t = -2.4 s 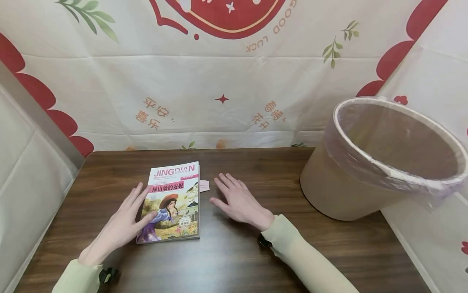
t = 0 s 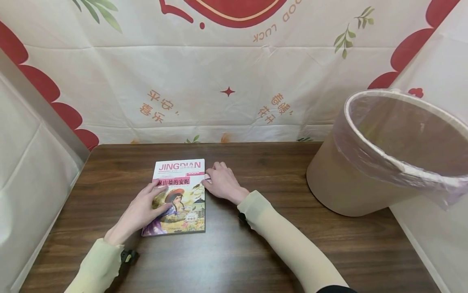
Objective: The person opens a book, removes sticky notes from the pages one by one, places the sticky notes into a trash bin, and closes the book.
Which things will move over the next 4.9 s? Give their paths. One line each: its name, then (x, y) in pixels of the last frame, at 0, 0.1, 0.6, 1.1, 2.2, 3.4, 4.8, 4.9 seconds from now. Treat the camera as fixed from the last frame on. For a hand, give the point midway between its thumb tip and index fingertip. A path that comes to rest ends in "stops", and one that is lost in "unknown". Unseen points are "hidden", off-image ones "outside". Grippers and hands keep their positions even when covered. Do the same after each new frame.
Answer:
illustrated paperback book: (177, 197) (177, 197) (180, 197) (189, 198) (206, 203) stops
left hand: (177, 197) (177, 197) (180, 198) (187, 201) (205, 208) (214, 204) (222, 196) (222, 195)
right hand: (212, 179) (212, 178) (215, 177) (223, 178) (240, 182) (238, 178) (235, 176) (235, 176)

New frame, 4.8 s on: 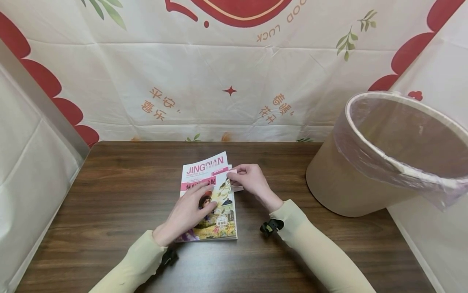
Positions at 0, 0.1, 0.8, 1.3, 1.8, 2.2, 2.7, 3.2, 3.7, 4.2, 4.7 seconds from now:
left hand: (223, 194) (223, 194) (225, 186) (226, 185) (226, 185) (225, 184) (223, 185) (220, 183) stops
right hand: (236, 175) (236, 175) (232, 173) (228, 171) (224, 171) (221, 170) (219, 170) (219, 169) (220, 168) stops

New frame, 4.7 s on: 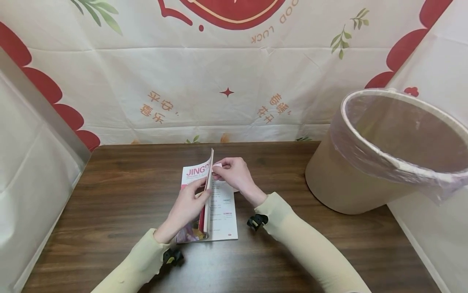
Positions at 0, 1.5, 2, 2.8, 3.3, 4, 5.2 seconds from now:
illustrated paperback book: (208, 200) (202, 200) (198, 199) (195, 199) stops
left hand: (219, 183) (193, 180) (186, 182) (179, 185) (175, 185) stops
right hand: (221, 168) (238, 176) (240, 176) (245, 178) (245, 178) (247, 180) (228, 210)

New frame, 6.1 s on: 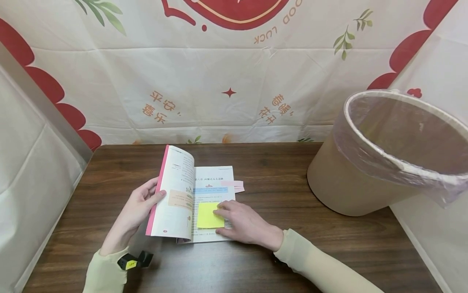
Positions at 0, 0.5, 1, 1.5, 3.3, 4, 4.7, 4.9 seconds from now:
yellow sticky note: (211, 215) (211, 215) (211, 214) (211, 211) (210, 209) (213, 205) (216, 201) (217, 201)
right hand: (223, 222) (221, 224) (222, 223) (224, 221) (224, 212) (228, 207) (232, 204) (233, 203)

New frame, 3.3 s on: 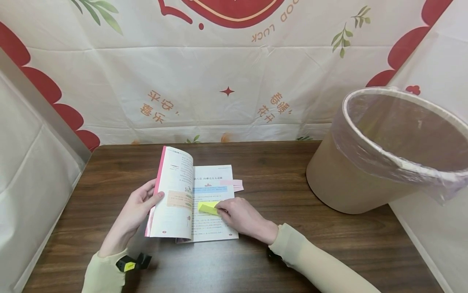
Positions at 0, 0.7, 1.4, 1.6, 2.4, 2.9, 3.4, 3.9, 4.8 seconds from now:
yellow sticky note: (209, 208) (212, 205) (215, 201) (216, 200) (220, 196) (222, 193) (232, 185) (246, 174) (281, 151)
right hand: (223, 211) (227, 207) (231, 203) (232, 202) (237, 198) (240, 195) (250, 187) (263, 178) (301, 158)

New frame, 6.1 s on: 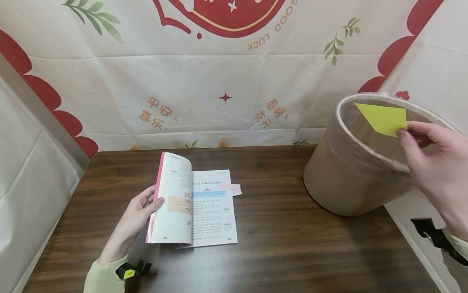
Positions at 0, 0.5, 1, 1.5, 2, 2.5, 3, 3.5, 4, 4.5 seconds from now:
yellow sticky note: (384, 119) (404, 123) (397, 132) (395, 137) (393, 138) (390, 142) hidden hidden hidden hidden
right hand: (409, 128) (434, 129) (430, 134) (428, 137) (424, 138) (420, 141) (419, 137) (403, 134) (367, 138) (325, 150)

